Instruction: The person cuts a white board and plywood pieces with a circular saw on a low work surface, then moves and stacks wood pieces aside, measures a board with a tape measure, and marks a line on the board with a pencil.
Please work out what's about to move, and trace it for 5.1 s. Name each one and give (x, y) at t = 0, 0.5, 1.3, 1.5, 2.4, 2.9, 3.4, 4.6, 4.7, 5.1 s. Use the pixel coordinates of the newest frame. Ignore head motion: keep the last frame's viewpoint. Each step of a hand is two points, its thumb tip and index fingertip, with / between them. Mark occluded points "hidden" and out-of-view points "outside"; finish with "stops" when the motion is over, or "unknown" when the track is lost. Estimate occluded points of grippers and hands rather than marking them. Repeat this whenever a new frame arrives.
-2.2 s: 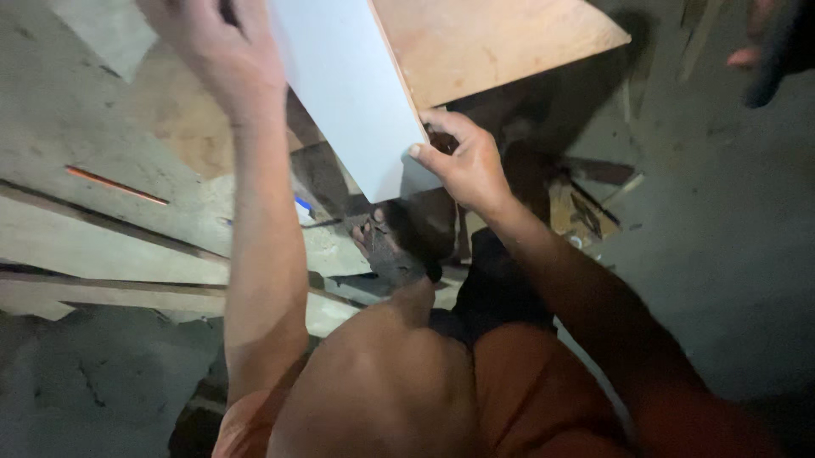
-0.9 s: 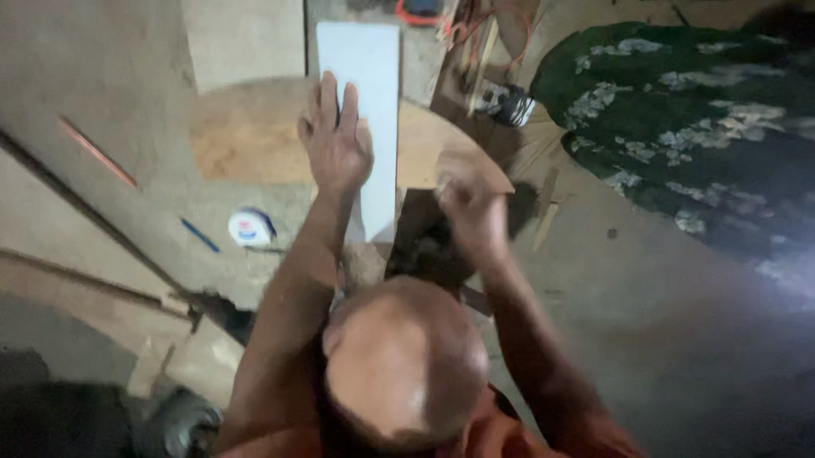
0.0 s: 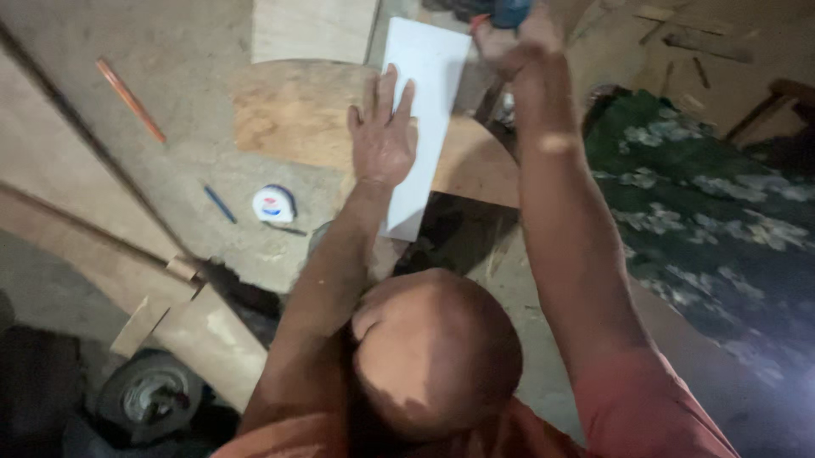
white rectangular board: (416, 125) (417, 124) (403, 135) (404, 139) (401, 151) (402, 150) (401, 136) (397, 153) (400, 141) (392, 149)
circular saw with wooden base: (507, 13) (508, 111) (510, 242) (490, 246) (469, 245) (472, 245) (466, 217) (471, 199) (473, 196) (481, 203)
left hand: (412, 127)/(410, 82) (412, 123)/(410, 79) (403, 123)/(401, 83) (403, 122)/(400, 83) (400, 124)/(394, 92) (399, 125)/(395, 90) (405, 127)/(401, 89) (402, 136)/(399, 97) stops

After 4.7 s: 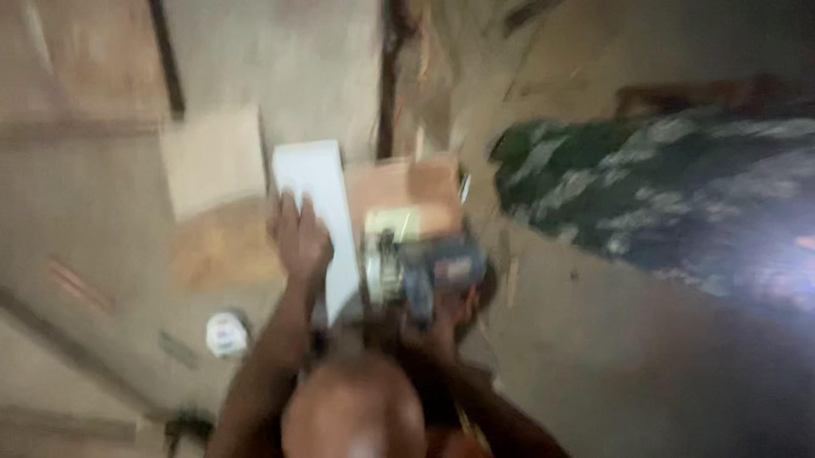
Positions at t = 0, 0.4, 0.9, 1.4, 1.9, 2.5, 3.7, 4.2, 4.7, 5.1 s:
white rectangular board: (321, 226) (313, 235) (314, 235) (317, 234) (315, 236) (320, 239) (316, 234) (308, 238) (311, 240) (311, 230)
circular saw with wooden base: (414, 252) (419, 254) (420, 244) (418, 228) (415, 221) (417, 202) hidden hidden (349, 99) (348, 80)
left hand: (321, 219)/(305, 192) (321, 225)/(307, 197) (322, 226)/(307, 195) (323, 227)/(309, 195) (321, 232)/(309, 199) (326, 232)/(314, 200) (342, 224)/(321, 195) (353, 224)/(317, 189) (353, 225)/(318, 188) (327, 239)/(313, 214)
right hand: (403, 324)/(414, 298) (410, 321)/(418, 301) (411, 309)/(430, 283) (406, 298)/(420, 274) (408, 286)/(417, 264) (412, 258)/(423, 239) unknown

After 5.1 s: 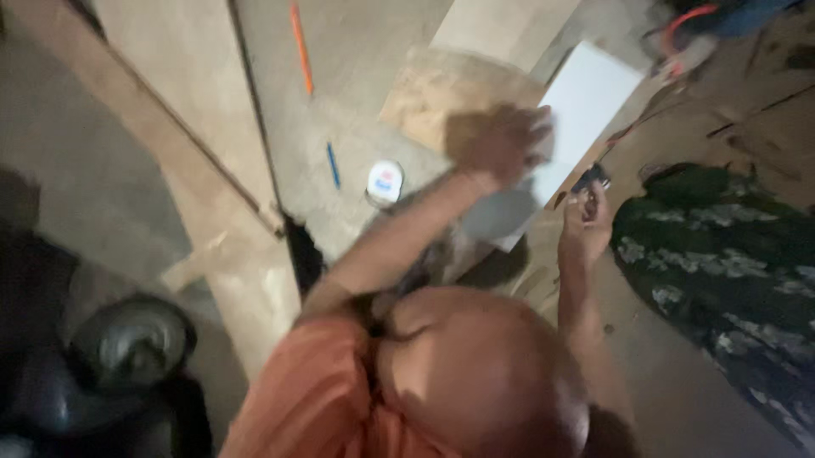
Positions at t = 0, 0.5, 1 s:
white rectangular board: (563, 137) (545, 140) (545, 140)
white and blue tape measure: (383, 182) (393, 181) (372, 151)
left hand: (538, 153)/(539, 118) (402, 202)/(409, 173) (363, 142)/(378, 130)
right hand: (575, 193)/(598, 175) (503, 128)/(514, 110) unknown

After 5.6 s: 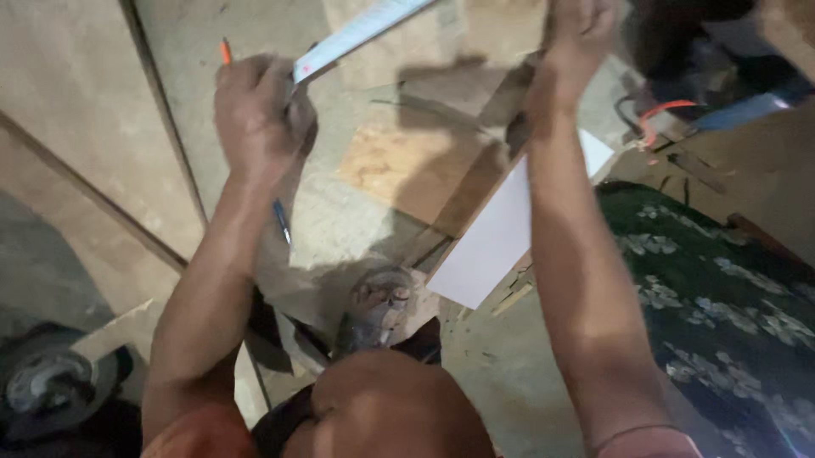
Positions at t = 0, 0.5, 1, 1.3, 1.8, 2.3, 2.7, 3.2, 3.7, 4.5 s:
white rectangular board: (509, 223) (509, 223) (509, 223) (509, 223) (506, 215) (507, 214) (517, 223) (392, 198) (289, 209) (283, 199)
white and blue tape measure: (283, 87) (294, 200) (356, 231) (383, 256) (387, 264) (402, 263) (419, 267) (347, 250) (268, 263) (344, 247)
curved plywood piece: (430, 178) (430, 178) (430, 178) (430, 178) (430, 178) (430, 178) (430, 178) (430, 178) (430, 178) (454, 186)
large brown plywood panel: (433, 45) (376, 31) (376, 31) (376, 31) (376, 31) (376, 31) (376, 31) (376, 31) hidden hidden
left hand: (295, 96)/(292, 73) (316, 198)/(302, 178) (368, 235)/(369, 213) (393, 256)/(397, 236) (398, 257)/(399, 240) (414, 260)/(417, 247) (434, 268)/(440, 250) (360, 248)/(362, 231) (278, 254)/(276, 235) (354, 235)/(353, 218)
right hand: outside (442, 25)/(459, 18) (536, 241)/(564, 226) (475, 288)/(500, 274) (450, 288)/(464, 270) (461, 281)/(464, 270) (475, 299)/(480, 284) (397, 291)/(410, 253) (338, 297)/(349, 255) (513, 256)/(535, 243)

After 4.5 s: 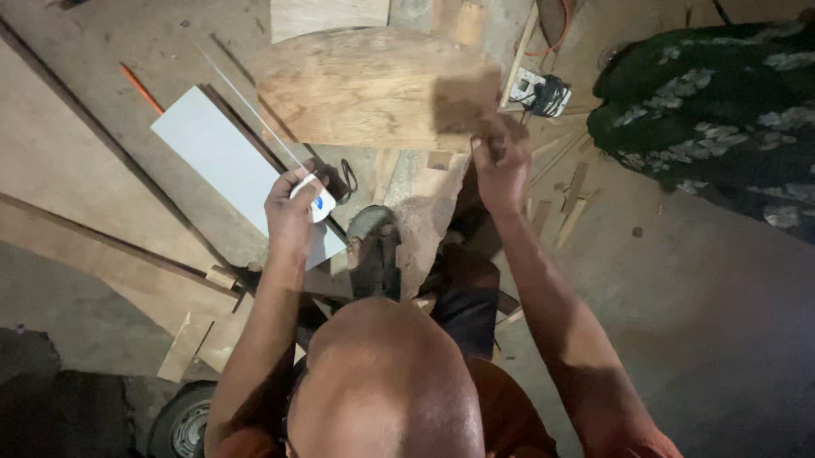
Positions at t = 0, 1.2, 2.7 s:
white and blue tape measure: (313, 198) (375, 118) (434, 230)
curved plywood piece: (377, 92) (435, 102) (449, 114)
left hand: (315, 183)/(310, 169) (393, 116)/(391, 98) (441, 230)/(444, 216)
right hand: (479, 140)/(491, 113) (457, 215)/(456, 215) (447, 211)/(444, 200)

